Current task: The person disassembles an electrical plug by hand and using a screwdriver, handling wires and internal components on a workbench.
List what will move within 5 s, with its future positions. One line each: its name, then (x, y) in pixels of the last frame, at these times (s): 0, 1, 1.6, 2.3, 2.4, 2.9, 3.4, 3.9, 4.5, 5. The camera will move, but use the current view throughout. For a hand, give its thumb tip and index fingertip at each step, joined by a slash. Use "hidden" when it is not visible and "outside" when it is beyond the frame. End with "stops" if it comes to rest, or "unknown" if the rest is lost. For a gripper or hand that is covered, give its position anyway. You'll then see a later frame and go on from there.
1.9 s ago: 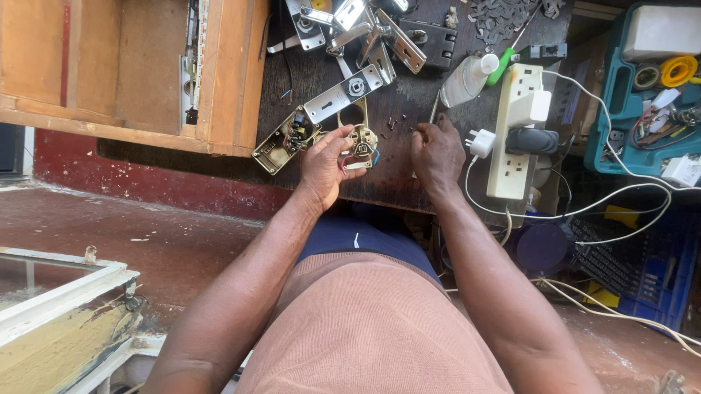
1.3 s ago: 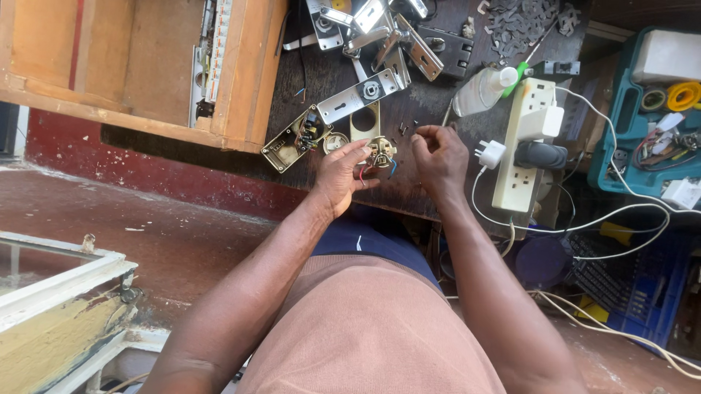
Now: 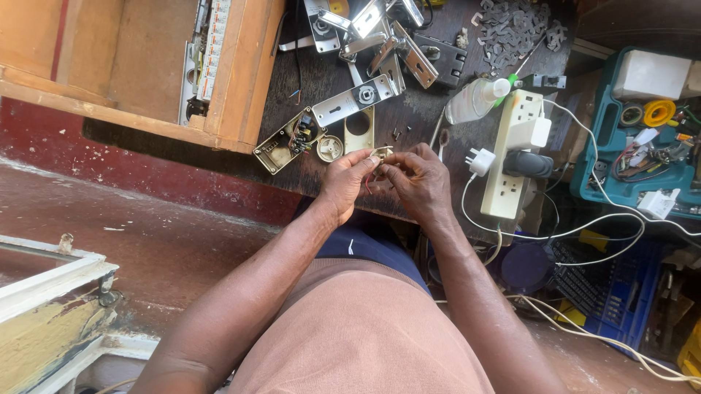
clear-handled screwdriver: (434, 139) (434, 139) (454, 170) (459, 190) (455, 187) (443, 181) (444, 182) (445, 180) (451, 181) (457, 183)
left hand: (374, 160)/(380, 152) (378, 158)/(378, 154) (375, 154)/(376, 153) (374, 153)/(376, 153) (374, 153)/(375, 153) (375, 154)/(376, 155) (376, 155)/(375, 156) (376, 156)/(376, 157) (366, 146)/(372, 152) (372, 149)/(374, 149)
right hand: (385, 169)/(387, 160) (422, 186)/(434, 186) (455, 177)/(463, 179) (460, 173)/(487, 135) (458, 172)/(484, 135) (451, 170)/(471, 131) (451, 171)/(468, 134) (436, 163)/(464, 137) (436, 163)/(455, 147) (433, 166)/(457, 148)

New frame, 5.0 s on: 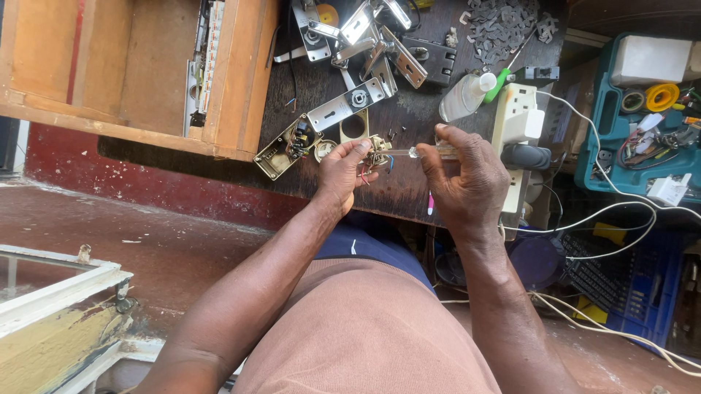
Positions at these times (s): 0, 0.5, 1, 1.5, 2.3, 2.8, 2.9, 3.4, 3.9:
clear-handled screwdriver: (419, 152) (419, 152) (421, 155) (423, 161) (423, 153) (421, 153) (422, 152) (477, 155) (422, 160)
right hand: (418, 151)/(440, 132) (422, 162)/(441, 141) (428, 158)/(449, 145) (428, 160)/(446, 160) (423, 157)/(431, 136) (415, 161)/(426, 141) (416, 156)/(430, 137) (492, 141)/(521, 119) (397, 154)/(402, 151)

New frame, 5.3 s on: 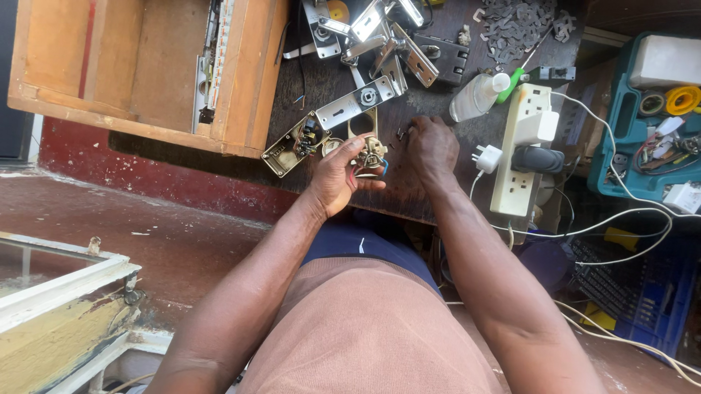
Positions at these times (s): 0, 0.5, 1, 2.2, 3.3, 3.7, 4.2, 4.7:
cream plug body with metal terminals and red and blue wires: (370, 154) (375, 153) (378, 161) (384, 161) (379, 153) stops
clear-handled screwdriver: hidden (428, 136) (411, 154) (413, 159) (455, 148) (444, 148) (432, 150) (429, 149)
left hand: (357, 140)/(376, 137) (365, 142)/(381, 136) (368, 144)/(383, 140) (374, 145)/(388, 143) (388, 157)/(385, 144) stops
right hand: (412, 129)/(416, 122) (405, 133)/(403, 132) (386, 155)/(389, 154) (393, 158)/(397, 151) (464, 116)/(464, 117) (477, 133)/(477, 130) (451, 141)/(454, 129) (446, 139)/(450, 129)

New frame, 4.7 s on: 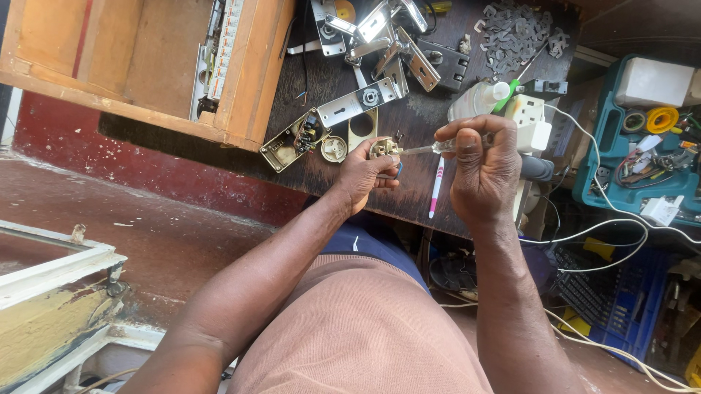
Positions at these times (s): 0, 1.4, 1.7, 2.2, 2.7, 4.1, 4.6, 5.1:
cream plug body with metal terminals and red and blue wires: (384, 150) (375, 148) (372, 146) (364, 140) (367, 141) (366, 99) (358, 95) (372, 104)
clear-handled screwdriver: (444, 147) (437, 146) (435, 146) (435, 145) (439, 154) (419, 100) stops
small beige plastic insert: (464, 45) (464, 45) (464, 45) (464, 45) (464, 45) (464, 45) (482, 40) (464, 23)
left hand: (396, 157)/(390, 142) (389, 155)/(380, 136) (387, 153)/(377, 133) (380, 149)/(367, 127) (380, 153)/(367, 125) (377, 102)/(371, 84) (371, 99)/(365, 85) (383, 118)/(373, 82)
right hand: (463, 137)/(464, 128) (439, 130)/(458, 122) (439, 135)/(457, 116) (445, 147)/(463, 126) (455, 150)/(461, 160) (428, 123)/(432, 120) (488, 12)/(491, 11) (465, 9)/(469, 8)

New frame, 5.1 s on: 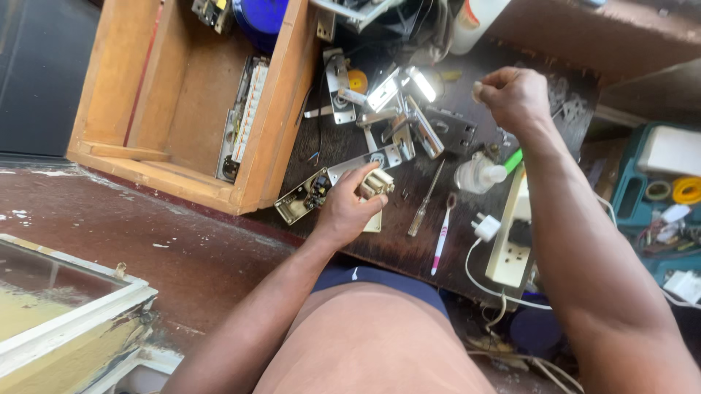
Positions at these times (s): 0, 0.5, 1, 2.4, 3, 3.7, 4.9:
cream plug body with metal terminals and red and blue wires: (375, 184) (368, 214) (364, 219) (375, 215) (378, 211) (377, 217) (376, 226)
clear-handled screwdriver: (424, 205) (424, 205) (424, 205) (424, 205) (424, 216) (423, 292) (407, 294)
left hand: (384, 198)/(377, 163) (371, 230)/(370, 200) (369, 237)/(367, 209) (383, 217)/(384, 196) (387, 226)/(387, 196) (380, 232)/(389, 202) (380, 238)/(390, 209)
right hand: (477, 89)/(481, 87) (369, 215)/(372, 208) (367, 220)/(367, 215) (447, 199)/(450, 196) (425, 213)/(433, 193) (432, 241)/(430, 227) (400, 236)/(398, 230)

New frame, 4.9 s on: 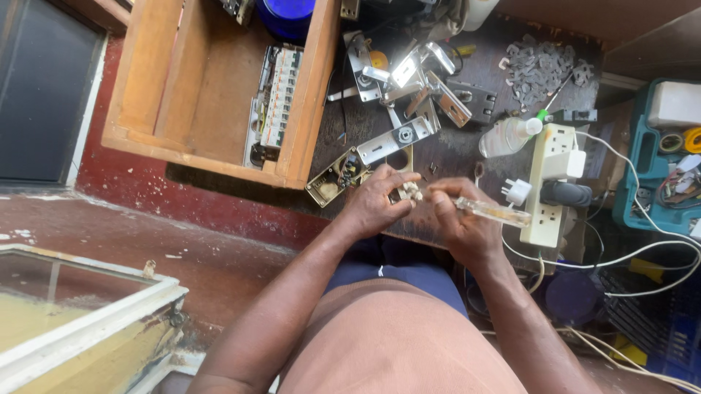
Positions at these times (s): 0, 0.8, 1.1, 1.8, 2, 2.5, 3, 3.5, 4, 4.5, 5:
clear-handled screwdriver: (471, 207) (474, 193) (465, 188) (477, 175) (485, 193) (493, 194) (459, 224) (475, 211) (474, 193) (473, 163) (465, 149)
left hand: (412, 203)/(418, 176) (420, 202)/(418, 175) (422, 201)/(421, 177) (421, 210)/(419, 183) (422, 210)/(418, 181) (423, 205)/(420, 179) (421, 204)/(416, 176) (425, 196)/(415, 169) (426, 207)/(422, 179) (413, 194)/(409, 170) (412, 201)/(407, 176)
right hand: (437, 191)/(432, 188) (429, 191)/(427, 185) (423, 188)/(424, 183) (431, 189)/(430, 186) (435, 199)/(435, 194) (437, 192)/(442, 185) (425, 207)/(431, 201) (423, 192)/(426, 185) (430, 191)/(424, 184) (445, 178)/(444, 187) (448, 160)/(439, 170)

